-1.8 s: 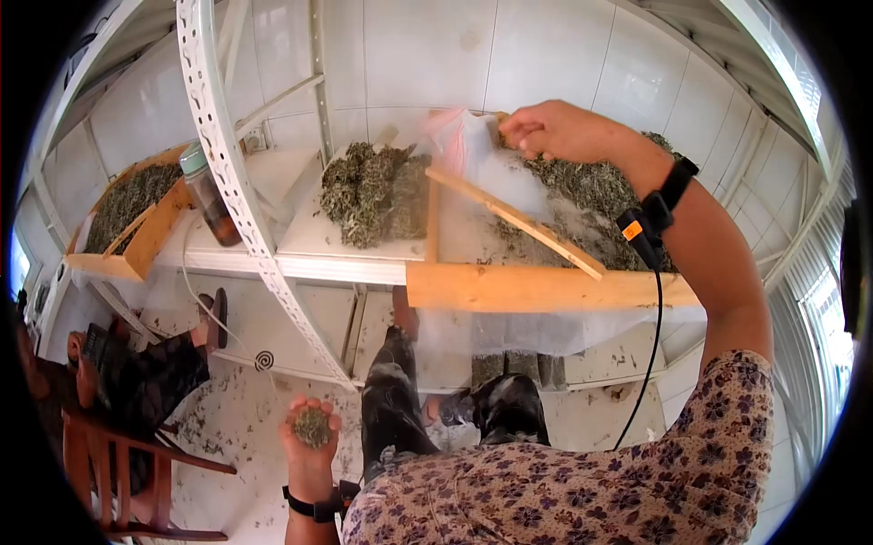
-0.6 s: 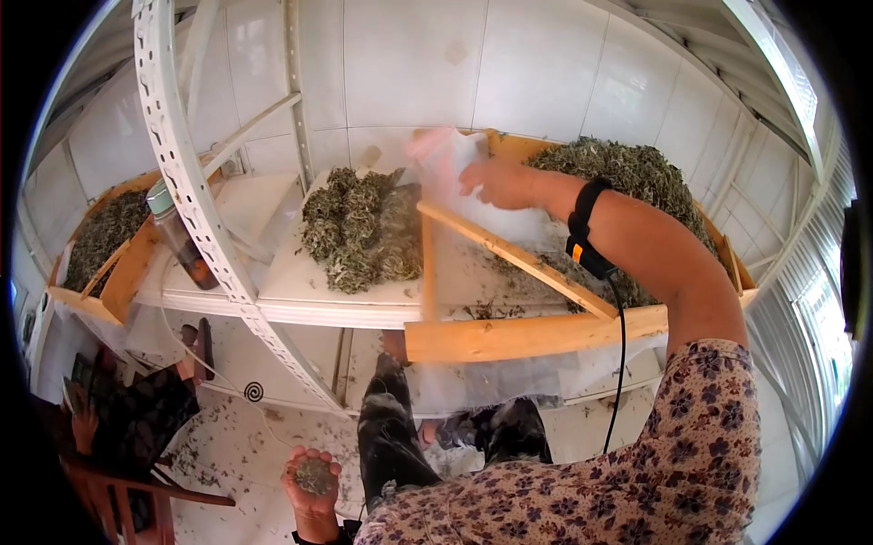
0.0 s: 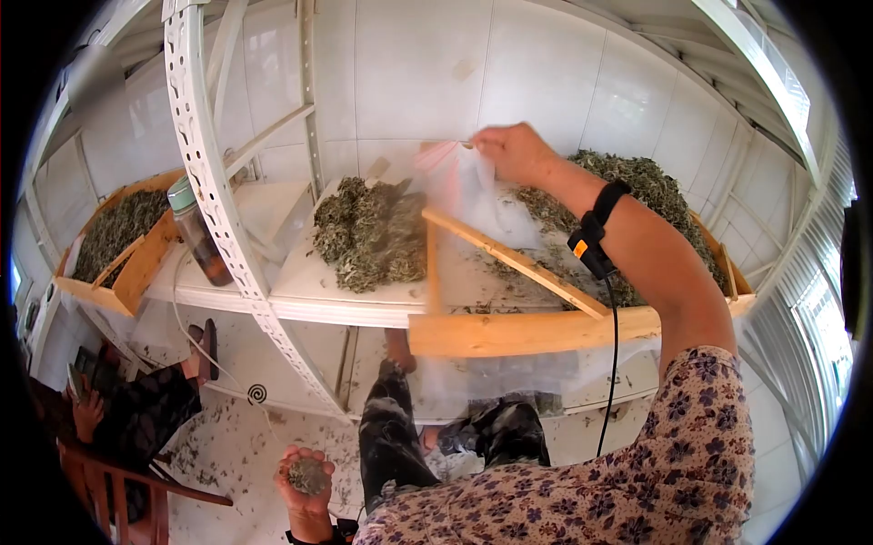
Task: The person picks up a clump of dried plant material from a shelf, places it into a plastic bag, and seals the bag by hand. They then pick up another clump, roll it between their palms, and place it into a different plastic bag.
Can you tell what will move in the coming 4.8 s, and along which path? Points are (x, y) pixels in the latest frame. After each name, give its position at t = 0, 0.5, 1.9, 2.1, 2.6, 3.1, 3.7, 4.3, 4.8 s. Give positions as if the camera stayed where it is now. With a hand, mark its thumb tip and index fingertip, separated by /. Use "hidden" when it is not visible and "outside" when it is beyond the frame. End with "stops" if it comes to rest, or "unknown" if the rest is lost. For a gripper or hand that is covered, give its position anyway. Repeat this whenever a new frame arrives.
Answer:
small dried herb ball: (306, 474) (337, 498) (287, 501) (288, 491) (289, 488) (291, 484) (296, 483) (304, 482) (309, 481)
clear zip plastic bag: (464, 174) (274, 334) (267, 450) (230, 442) (238, 481) (244, 430) (274, 477) (284, 454) (282, 465)
left hand: (282, 458)/(292, 450) (317, 466)/(341, 466) (263, 476)/(275, 474) (264, 475)/(269, 467) (271, 468)/(277, 451) (276, 468)/(275, 464) (279, 468)/(281, 462) (288, 466)/(289, 462) (293, 470)/(296, 470)
right hand: (484, 151)/(473, 144) (345, 389)/(273, 363) (277, 426)/(253, 419) (262, 457)/(238, 450) (263, 484)/(236, 474) (273, 405)/(252, 380) (294, 458)/(280, 442) (306, 456)/(292, 439) (304, 465)/(285, 453)

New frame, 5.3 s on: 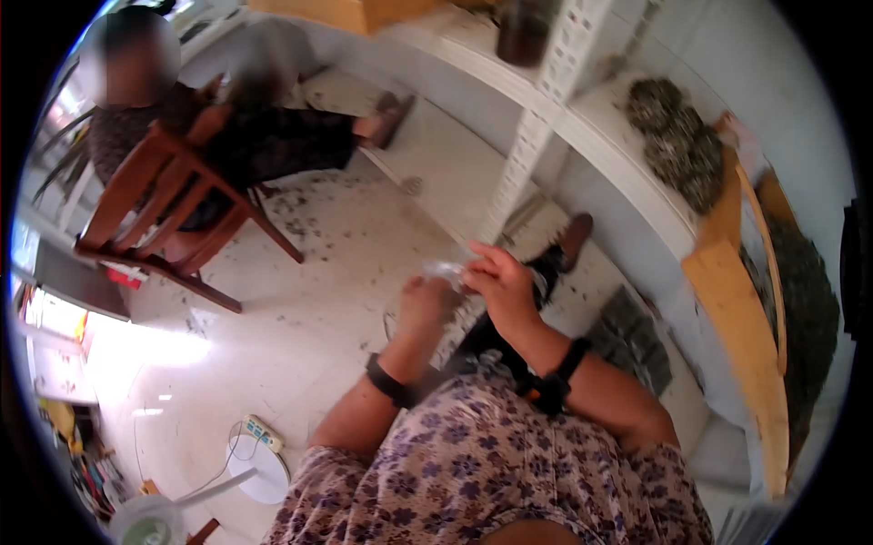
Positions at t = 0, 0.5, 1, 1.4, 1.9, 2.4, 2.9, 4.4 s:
small dried herb ball: (449, 299) (442, 296) (429, 283) (432, 282) (451, 282) (447, 277) (444, 271) (472, 266)
clear zip plastic bag: (443, 274) (435, 279) (431, 273) (440, 275) (456, 274) (458, 302) (454, 292) (472, 260)
left hand: (445, 284)/(447, 273) (427, 272)/(442, 269) (410, 257)/(431, 255) (414, 259)/(423, 255) (445, 271)/(444, 257) (447, 275)/(453, 279) (421, 243)/(434, 238) (385, 254)/(391, 256)
right hand: (468, 274)/(470, 245) (468, 288)/(457, 264) (455, 305)/(450, 274) (458, 299)/(454, 266) (473, 285)/(474, 253) (474, 289)/(471, 260) (479, 276)/(478, 246) (534, 255)/(528, 211)

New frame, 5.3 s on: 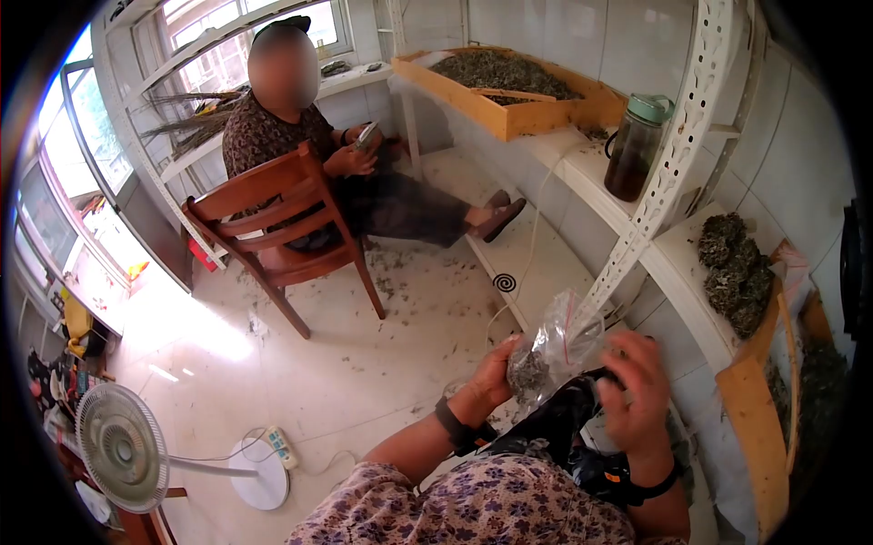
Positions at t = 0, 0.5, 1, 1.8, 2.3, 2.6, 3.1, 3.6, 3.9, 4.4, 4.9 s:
small dried herb ball: (529, 373) (547, 403) (551, 412) (536, 379) (540, 408) (548, 417) (543, 405) (547, 411) (541, 415) (552, 442) (549, 438)
clear zip plastic bag: (552, 350) (570, 379) (573, 396) (553, 367) (554, 385) (562, 390) (572, 394) (579, 405) (569, 414) (580, 428) (575, 428)
left hand: (520, 336)/(539, 338) (541, 345)/(551, 354) (545, 351)/(554, 361) (512, 332)/(543, 341) (537, 350)/(554, 356) (548, 358)/(558, 362) (540, 345)/(545, 352) (550, 349)/(554, 358) (550, 357)/(556, 365) (560, 381)/(566, 391) (542, 383)/(558, 392)
right hand: (604, 380)/(610, 354) (601, 420)/(613, 359) (613, 411)/(598, 407) (613, 365)/(610, 348) (571, 420)/(568, 365) (594, 411)/(591, 373) (634, 396)/(627, 367) (605, 426)/(592, 408) (571, 450)/(562, 432) (578, 460)/(573, 439) (624, 436)/(596, 425)

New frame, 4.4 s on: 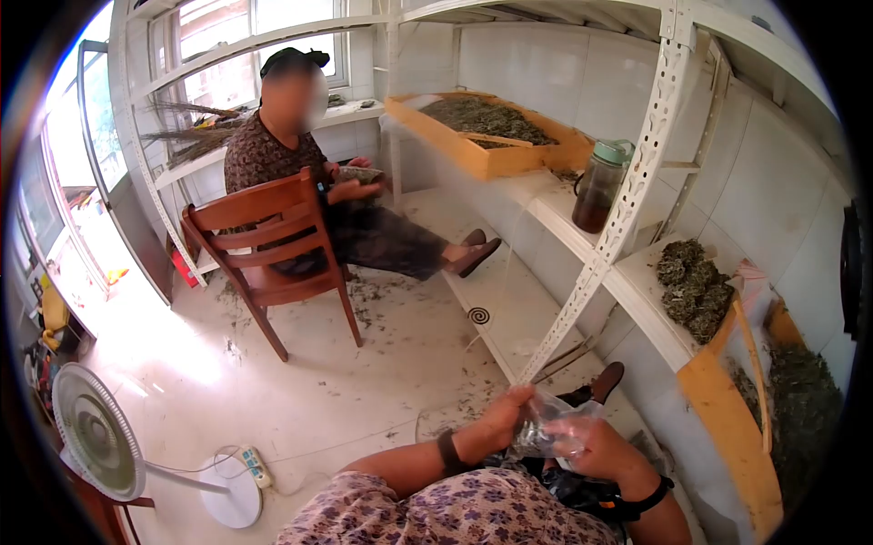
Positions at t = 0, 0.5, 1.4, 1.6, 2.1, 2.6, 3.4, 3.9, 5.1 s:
small dried herb ball: (529, 436) (526, 436) (558, 428) (559, 434) (565, 438) (577, 430) (545, 417) (550, 410) (589, 450)
clear zip plastic bag: (554, 422) (550, 426) (577, 416) (576, 421) (585, 422) (596, 410) (566, 407) (562, 403) (590, 449)
left hand: (533, 385)/(539, 394) (516, 391)/(531, 398) (576, 386)/(584, 389) (578, 390)/(585, 392) (580, 384)/(590, 391) (577, 411)/(591, 402) (540, 404)/(558, 388) (527, 391)/(542, 392) (682, 320)/(687, 290)
right hand: (554, 446)/(548, 428) (595, 425)/(568, 419) (578, 421)/(572, 404) (579, 424)/(571, 417) (582, 426)/(576, 417) (592, 421)/(589, 403) (595, 410)/(599, 386) (598, 396)/(599, 379) (611, 441)/(610, 424)

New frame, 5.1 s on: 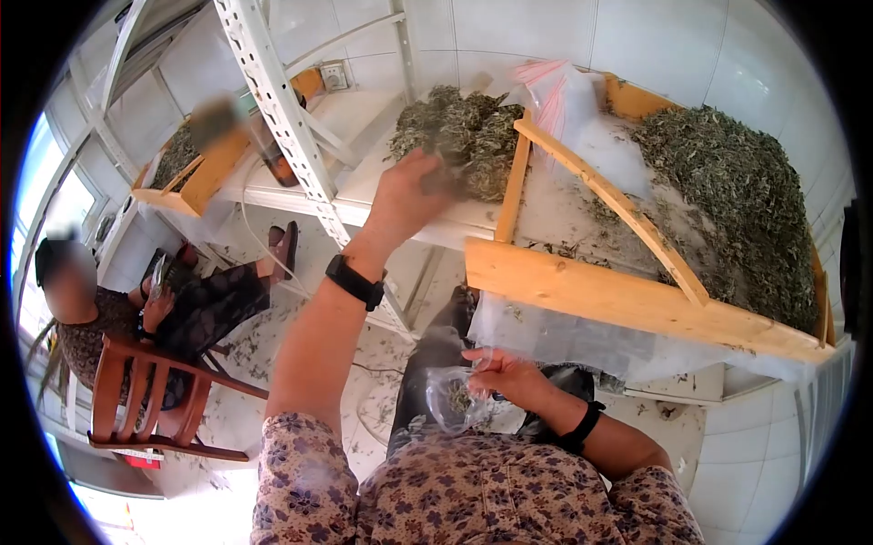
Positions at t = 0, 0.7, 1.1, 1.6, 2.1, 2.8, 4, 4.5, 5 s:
small dried herb ball: (456, 402) (371, 426) (389, 406) hidden hidden (462, 493) hidden hidden hidden
clear zip plastic bag: (456, 399) (362, 427) (388, 399) (454, 440) (452, 482) (447, 502) (444, 516) (445, 528) (480, 449)
loose dried herb clump: (441, 177) (298, 281) (305, 309) (338, 366) (332, 388) (333, 406) (315, 389) (306, 419) (357, 403)
left hand: (450, 198)/(434, 158) (278, 282)/(284, 264) (283, 310)/(292, 293) (311, 369)/(322, 351) (309, 389)/(321, 368) (313, 407)/(325, 392) (297, 387)/(306, 375) (284, 421)/(295, 411) (337, 404)/(351, 390)
right hand: (473, 378)/(463, 356) (383, 399)/(365, 375) (404, 380)/(395, 355) (493, 418)/(488, 395) (491, 459)/(475, 436) (476, 481)/(461, 457) (474, 515)/(457, 493) (477, 522)/(463, 499) (509, 438)/(509, 411)

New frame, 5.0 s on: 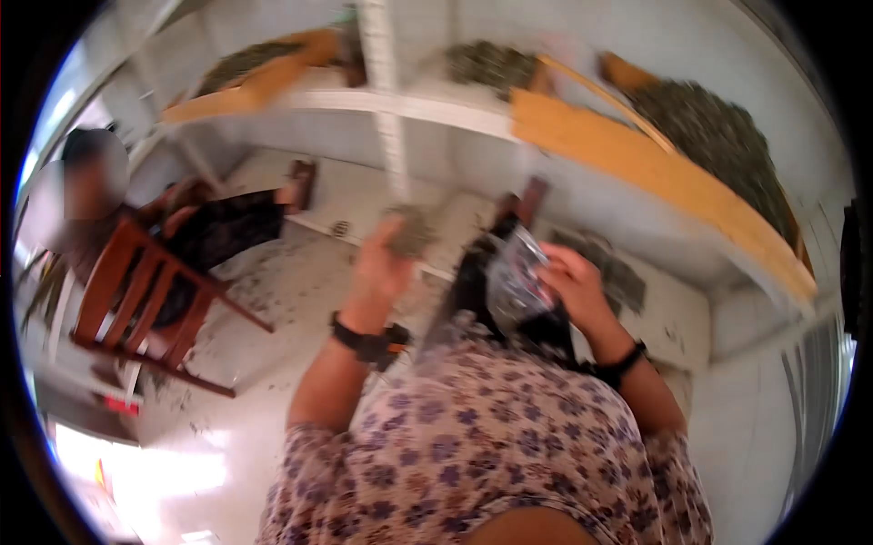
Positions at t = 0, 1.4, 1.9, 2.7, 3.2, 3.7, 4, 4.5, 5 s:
clear zip plastic bag: (518, 279) (508, 244) stops
loose dried herb clump: (408, 232) (462, 224) (402, 224) (388, 234) (387, 234) (400, 235) (397, 236) (391, 237) hidden
left hand: (394, 221)/(408, 212) (453, 215)/(464, 205) (382, 209)/(413, 205) (367, 223)/(398, 208) (353, 217)/(395, 208) (363, 221)/(400, 208) (373, 223)/(404, 213) (382, 222)/(410, 215) (388, 222)/(413, 215)
right hand: (543, 273)/(540, 252) (499, 226)/(506, 187) (406, 232)/(402, 214) (377, 228)/(367, 206) (393, 216)/(371, 198) (398, 221)/(373, 203) (384, 222)/(364, 204) (373, 233)/(362, 205) (394, 212)/(376, 191)

